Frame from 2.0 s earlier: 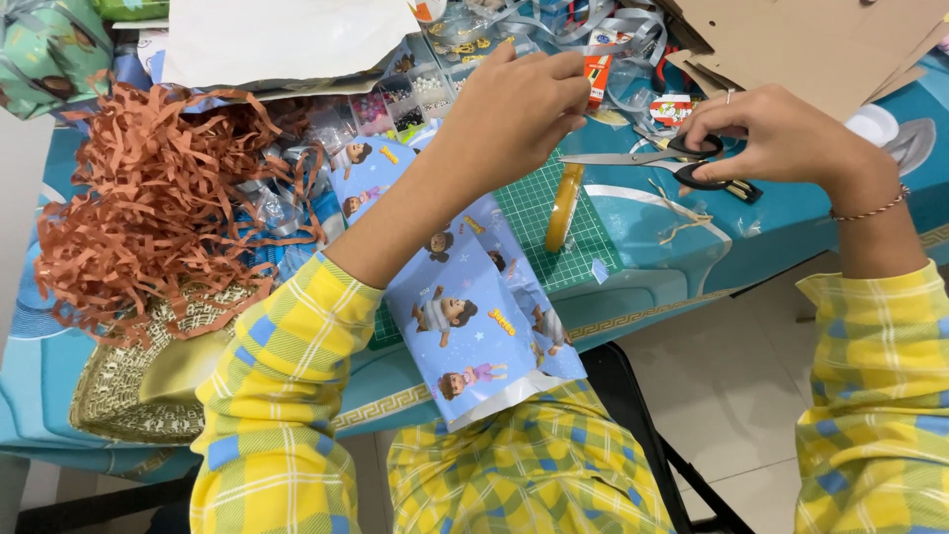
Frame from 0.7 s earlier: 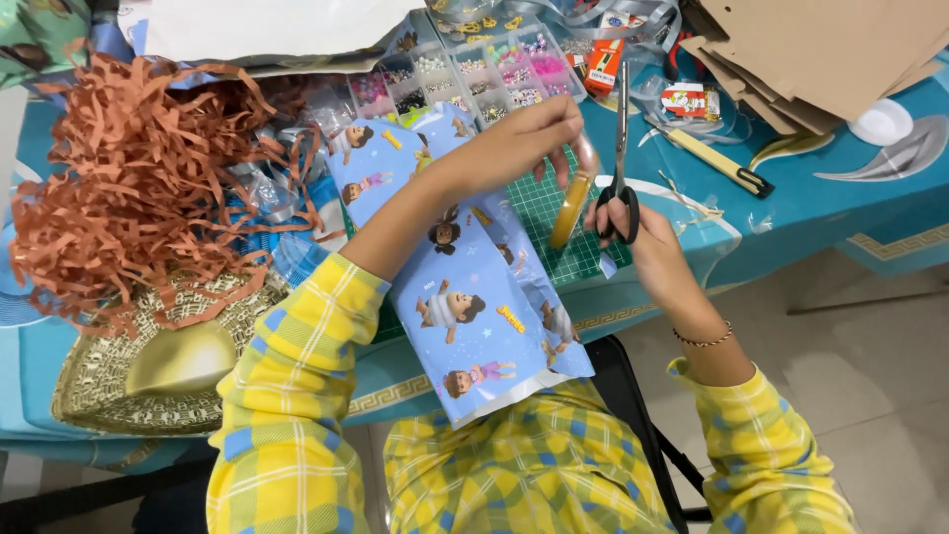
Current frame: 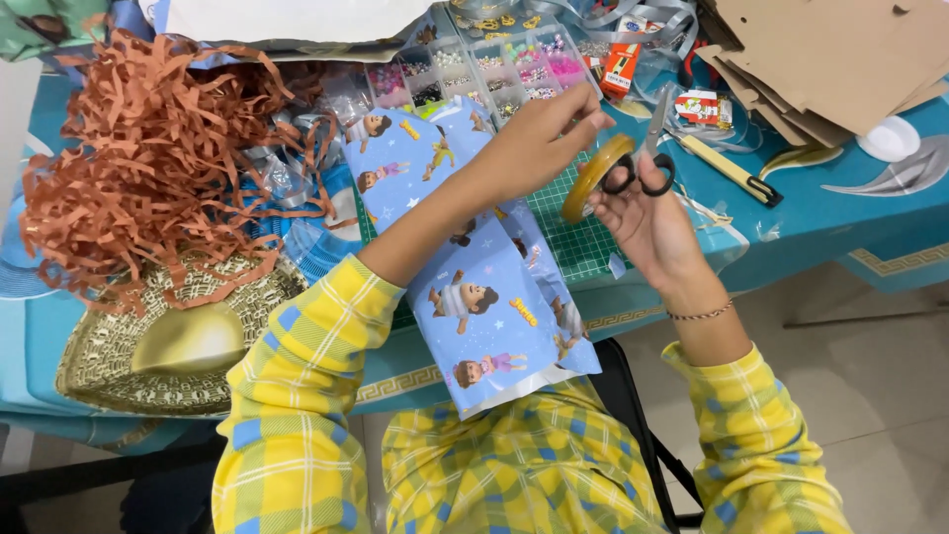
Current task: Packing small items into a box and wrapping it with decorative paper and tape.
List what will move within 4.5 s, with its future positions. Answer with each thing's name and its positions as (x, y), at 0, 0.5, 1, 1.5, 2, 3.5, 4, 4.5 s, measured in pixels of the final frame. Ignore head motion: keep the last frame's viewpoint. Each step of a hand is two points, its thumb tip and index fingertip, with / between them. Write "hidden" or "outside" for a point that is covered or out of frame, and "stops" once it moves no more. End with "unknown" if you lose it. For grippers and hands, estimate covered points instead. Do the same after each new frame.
black-handled scissors: (648, 148) (647, 94) (658, 131) (654, 130) stops
roll of clear tape: (598, 178) (571, 154) stops
box in blue cartoon wrapping paper: (472, 260) (472, 260) (472, 260) (472, 260) (470, 253) (462, 267) (475, 273) (477, 278)
left hand: (602, 117)/(585, 134) (451, 120)/(457, 143) (440, 201)/(451, 212) (466, 208)/(471, 195) (442, 225)/(447, 220) (465, 238)/(483, 250) (495, 243)/(507, 255) (511, 249)/(519, 263)
right hand: (641, 155)/(621, 180) (636, 94)/(637, 133) (667, 125)/(673, 128) (527, 194)/(528, 195) (569, 221)/(519, 186) (557, 252)/(509, 218) (545, 280)/(500, 243) (523, 262)/(535, 191)

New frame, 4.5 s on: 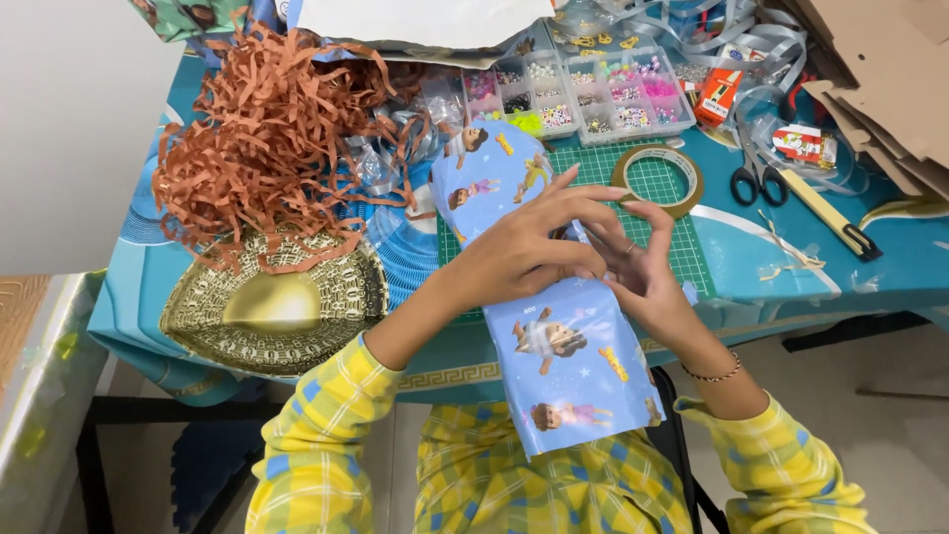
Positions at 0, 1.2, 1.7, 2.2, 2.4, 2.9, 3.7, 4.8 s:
left hand: (594, 264)/(599, 279) (611, 263)/(555, 203) (600, 287)/(557, 205) (596, 286)/(570, 209) (561, 241)/(576, 206) (564, 236)/(507, 175) (582, 266)/(584, 203) (592, 277)/(576, 187)
right hand: (598, 279)/(621, 210) (594, 300)/(655, 204) (597, 298)/(642, 201) (622, 260)/(648, 200) (609, 249)/(632, 197) (599, 254)/(620, 198) (621, 246)/(623, 192) (587, 235)/(590, 246)

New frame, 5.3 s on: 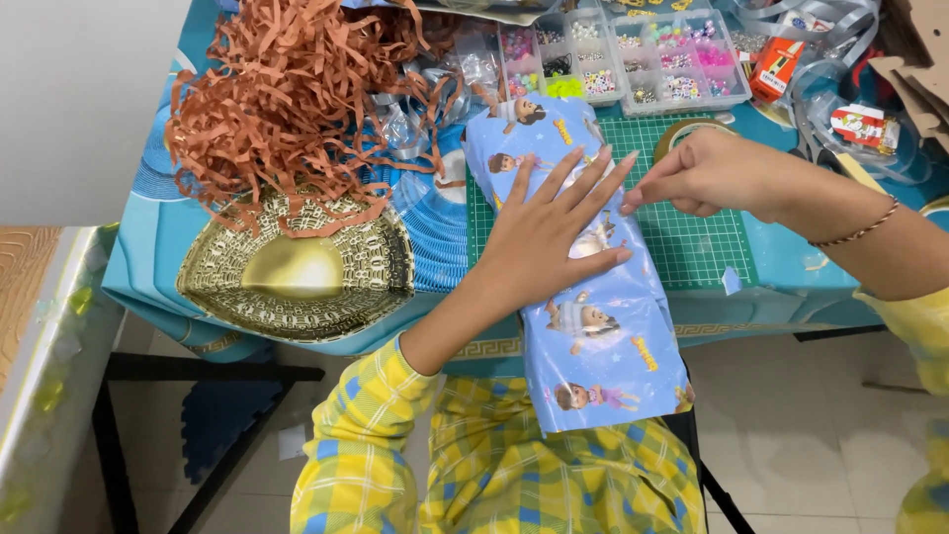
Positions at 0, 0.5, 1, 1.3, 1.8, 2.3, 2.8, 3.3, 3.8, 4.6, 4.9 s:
left hand: (632, 256)/(631, 165) (630, 255)/(630, 174) (629, 257)/(626, 179) (628, 256)/(626, 181) (630, 254)/(627, 180) (631, 256)/(627, 174) (631, 257)/(626, 174) (634, 257)/(620, 165) (630, 254)/(648, 194) (630, 258)/(644, 194) (628, 260)/(620, 165)
right hand: (631, 193)/(628, 223) (626, 195)/(626, 221) (628, 189)/(624, 222) (621, 184)/(626, 219) (631, 200)/(692, 204) (655, 190)/(676, 191) (646, 213)/(637, 237) (644, 223)/(644, 245) (641, 225)/(658, 252) (646, 235)/(698, 256) (668, 216)/(643, 197)

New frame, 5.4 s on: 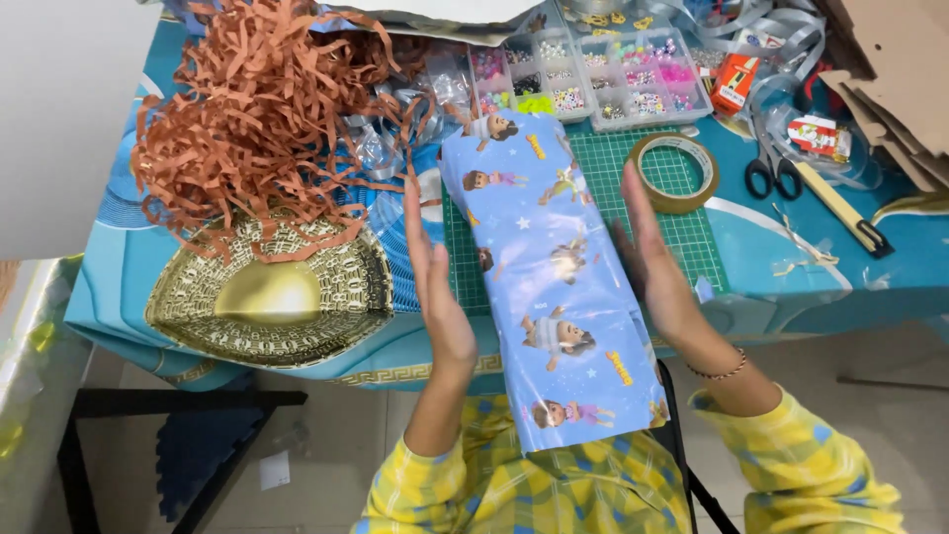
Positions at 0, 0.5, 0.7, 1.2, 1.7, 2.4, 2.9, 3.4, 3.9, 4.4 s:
box in blue cartoon wrapping paper: (552, 274) (549, 275) (549, 276) (551, 273) (552, 268) (553, 265) (546, 238) stops
left hand: (440, 244)/(410, 189) (471, 243)/(455, 190) (459, 216)/(439, 177) (480, 189)/(469, 154) (493, 188)/(475, 152) (501, 243)/(485, 187) (503, 220)/(470, 164) (530, 288)/(545, 252) (484, 365)/(460, 276) (508, 380)/(504, 332)
right hand: (656, 231)/(630, 171) (620, 243)/(602, 178) (609, 205)/(594, 165) (619, 190)/(609, 151) (603, 193)/(590, 149) (627, 234)/(605, 181) (617, 203)/(602, 156) (603, 284)/(580, 248) (658, 331)/(658, 267) (609, 376)/(599, 394)

